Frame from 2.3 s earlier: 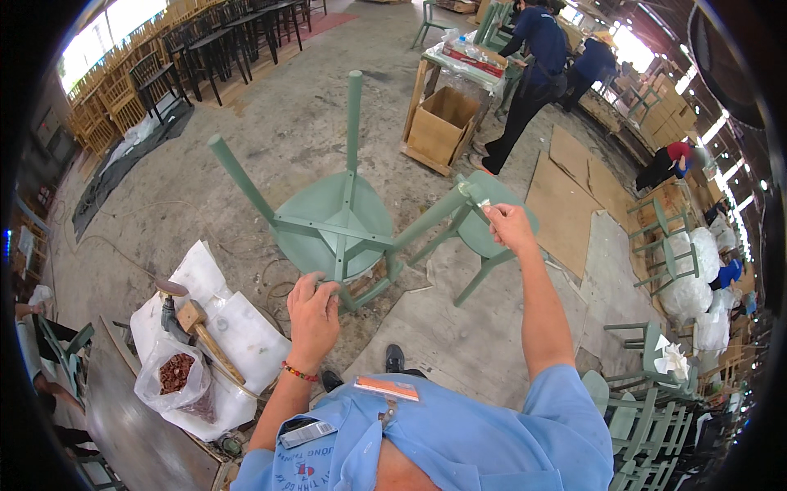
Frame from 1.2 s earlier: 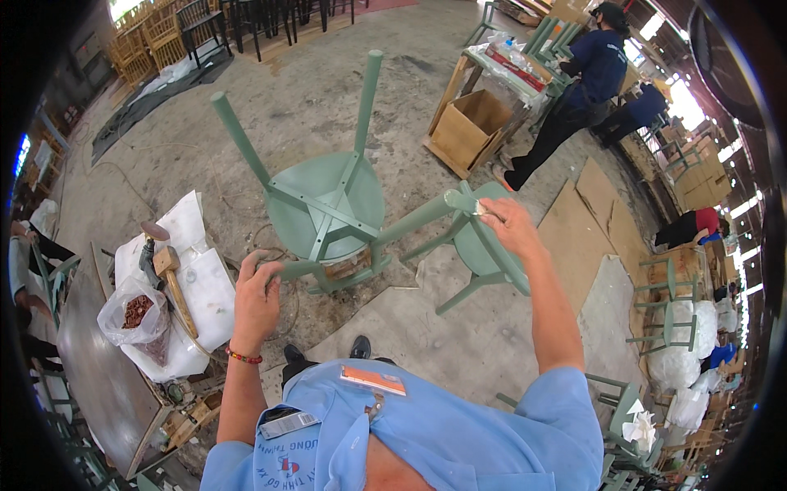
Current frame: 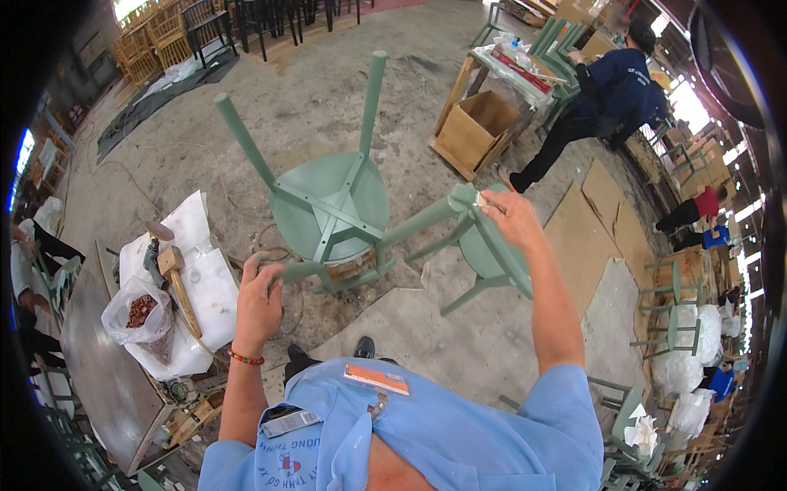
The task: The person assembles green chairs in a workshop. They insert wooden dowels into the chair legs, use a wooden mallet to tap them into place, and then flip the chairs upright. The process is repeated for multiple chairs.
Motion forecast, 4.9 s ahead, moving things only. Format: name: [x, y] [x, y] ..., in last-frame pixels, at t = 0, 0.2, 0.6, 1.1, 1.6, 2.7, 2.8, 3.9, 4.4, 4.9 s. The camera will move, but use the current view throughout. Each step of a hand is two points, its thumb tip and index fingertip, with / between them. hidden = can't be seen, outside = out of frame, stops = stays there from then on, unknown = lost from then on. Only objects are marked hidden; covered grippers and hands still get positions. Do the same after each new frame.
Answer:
small paintbrush with green paint: [480, 200] [478, 210] [484, 210] [501, 216] [314, 291] [312, 279] [303, 292] [300, 295] [306, 201] [230, 102]
left hand: [278, 282]/[282, 269] [279, 284]/[282, 270] [279, 285]/[283, 272] [279, 281]/[279, 261] [306, 281]/[297, 261] [310, 287]/[302, 263] [310, 285]/[301, 262] [311, 284]/[303, 259] [312, 285]/[303, 261] [307, 294]/[300, 273]
right hand: [485, 208]/[483, 193] [487, 217]/[484, 200] [491, 221]/[488, 204] [505, 225]/[507, 210] [320, 307]/[323, 280] [313, 301]/[321, 279] [311, 303]/[318, 281] [309, 312]/[310, 291] [316, 217]/[317, 197] [236, 107]/[237, 102]

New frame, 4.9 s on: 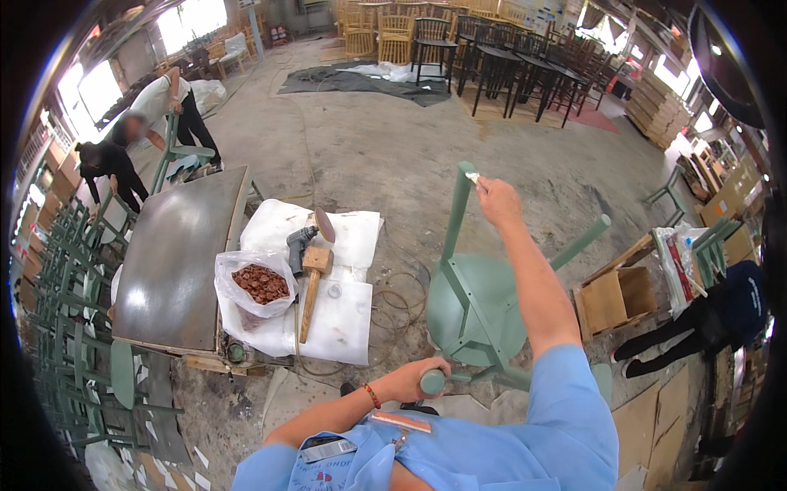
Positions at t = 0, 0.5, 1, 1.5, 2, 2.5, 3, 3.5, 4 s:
small paintbrush with green paint: [473, 178] [468, 171] [480, 163] [523, 188] [613, 227] [610, 223] [610, 221] [612, 201] [320, 267]
left hand: [442, 394]/[448, 376] [442, 396]/[449, 377] [440, 397]/[451, 375] [440, 399]/[447, 378] [437, 400]/[442, 381] [436, 399]/[440, 378] [438, 399]/[442, 378] [441, 388]/[451, 367] [338, 282]/[351, 270]
right hand: [478, 188]/[479, 182] [475, 180]/[474, 175] [484, 173]/[482, 172] [524, 197]/[523, 189] [612, 233]/[611, 230] [609, 228]/[609, 225] [610, 228]/[608, 223] [610, 201]/[613, 196] [353, 283]/[344, 259]

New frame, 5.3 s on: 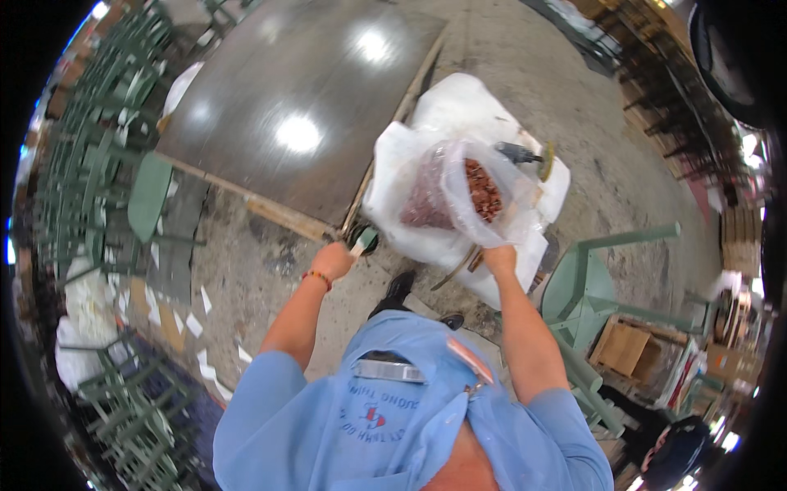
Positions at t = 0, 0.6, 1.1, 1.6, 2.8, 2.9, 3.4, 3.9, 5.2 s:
wooden mallet: [476, 259] [514, 291] [507, 330] [566, 383] [591, 446] [589, 448] [566, 459] outside [613, 472]
left hand: [357, 258]/[348, 258] [482, 221]/[493, 210] [490, 198]/[492, 195] [508, 168]/[508, 162] [563, 447]/[558, 450] [561, 445]/[555, 449] [554, 452]/[549, 453] [623, 415]/[622, 409] [617, 428]/[617, 424]
right hand: [484, 237]/[492, 238] [484, 329]/[486, 329] [469, 372]/[473, 362] [518, 424]/[521, 411] [555, 459]/[559, 459] [554, 461]/[559, 461] [545, 466]/[559, 465] [567, 487]/[572, 481] [584, 481]/[594, 474]

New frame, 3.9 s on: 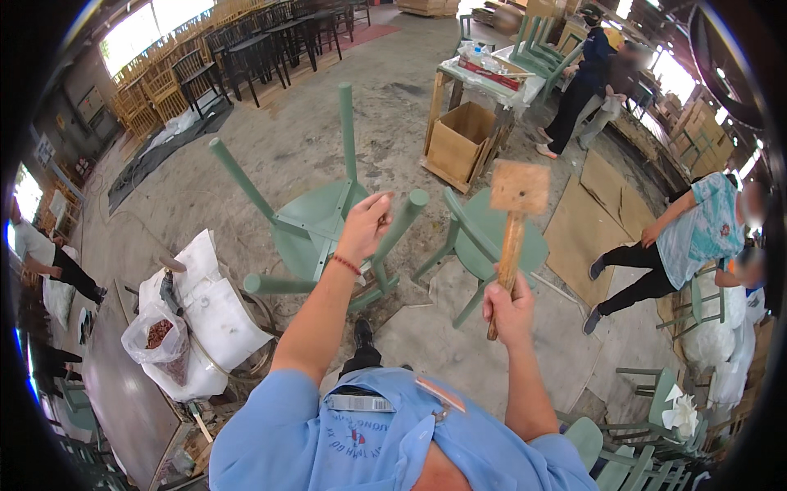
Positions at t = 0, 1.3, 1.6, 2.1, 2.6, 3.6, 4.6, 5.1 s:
wooden mallet: [514, 227] [462, 205] [467, 194] [474, 200] [468, 119] [417, 85] [372, 70] [365, 67]
brown chair foot glide: [389, 195] [423, 191] [431, 192] [426, 205] stops
left hand: [386, 195]/[393, 192] [425, 194]/[430, 190] [427, 190]/[433, 184] [415, 220]/[418, 225] [473, 164]/[480, 178] [349, 88]/[350, 89] [351, 87]/[355, 87] [352, 86]/[356, 86]
right hand: [492, 284]/[493, 271] [490, 252]/[495, 227] [500, 241]/[502, 216] [508, 237]/[511, 217] [470, 181]/[478, 174] [422, 114]/[427, 122] [391, 85]/[396, 81] [384, 75]/[388, 66]

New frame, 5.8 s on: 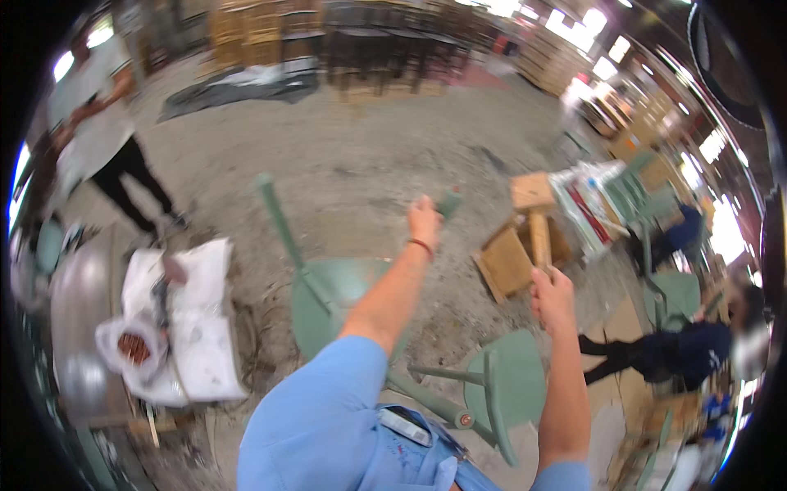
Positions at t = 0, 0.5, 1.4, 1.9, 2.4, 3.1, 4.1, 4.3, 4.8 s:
wooden mallet: [537, 223] [493, 192] [279, 190] [299, 208] [286, 175] [253, 50] [346, 468] outside outside
brown chair foot glide: hidden hidden [250, 184] [286, 169] [286, 169] [278, 170] stops
left hand: [427, 194]/[433, 202] [481, 291]/[472, 276] [256, 185]/[264, 181] [287, 167]/[299, 169] [287, 169]/[299, 168] [271, 171]/[285, 165] [249, 391]/[256, 393] outside outside
right hand: [536, 271]/[534, 274] [491, 246]/[486, 250] [273, 233]/[282, 251] [298, 257]/[303, 272] [289, 218]/[302, 219] [242, 132]/[276, 107] [308, 486]/[314, 484] outside outside

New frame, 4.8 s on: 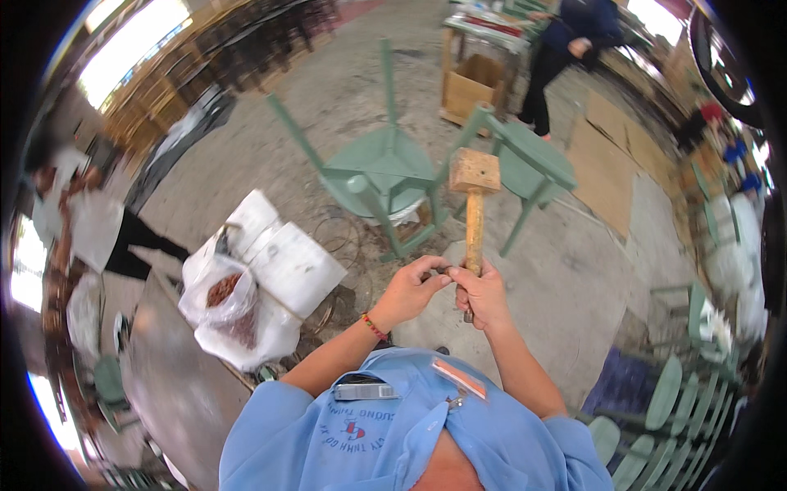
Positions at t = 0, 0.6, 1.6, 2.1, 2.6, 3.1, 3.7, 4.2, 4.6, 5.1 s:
small paintbrush with green paint: hidden hidden [265, 386] [265, 386] hidden hidden [276, 392] [281, 383] hidden hidden
wooden mallet: [475, 209] [428, 189] [392, 181] [447, 186] [408, 292] [303, 277] [285, 272] hidden hidden hidden
brown chair foot glide: [443, 270] [365, 176] [365, 182] [379, 187] hidden hidden hidden hidden hidden hidden
left hand: [449, 281]/[449, 269] [361, 178]/[369, 174] [366, 185]/[371, 174] [384, 193]/[375, 174] [235, 249]/[239, 260] [235, 277]/[233, 278] [272, 405]/[272, 402] outside outside outside
right hand: [455, 266]/[459, 268] [450, 244]/[456, 256] [445, 217]/[447, 185] [484, 225]/[481, 202] [437, 320]/[434, 318] [284, 275]/[286, 271] [320, 273]/[326, 273] [316, 419]/[321, 417] outside outside

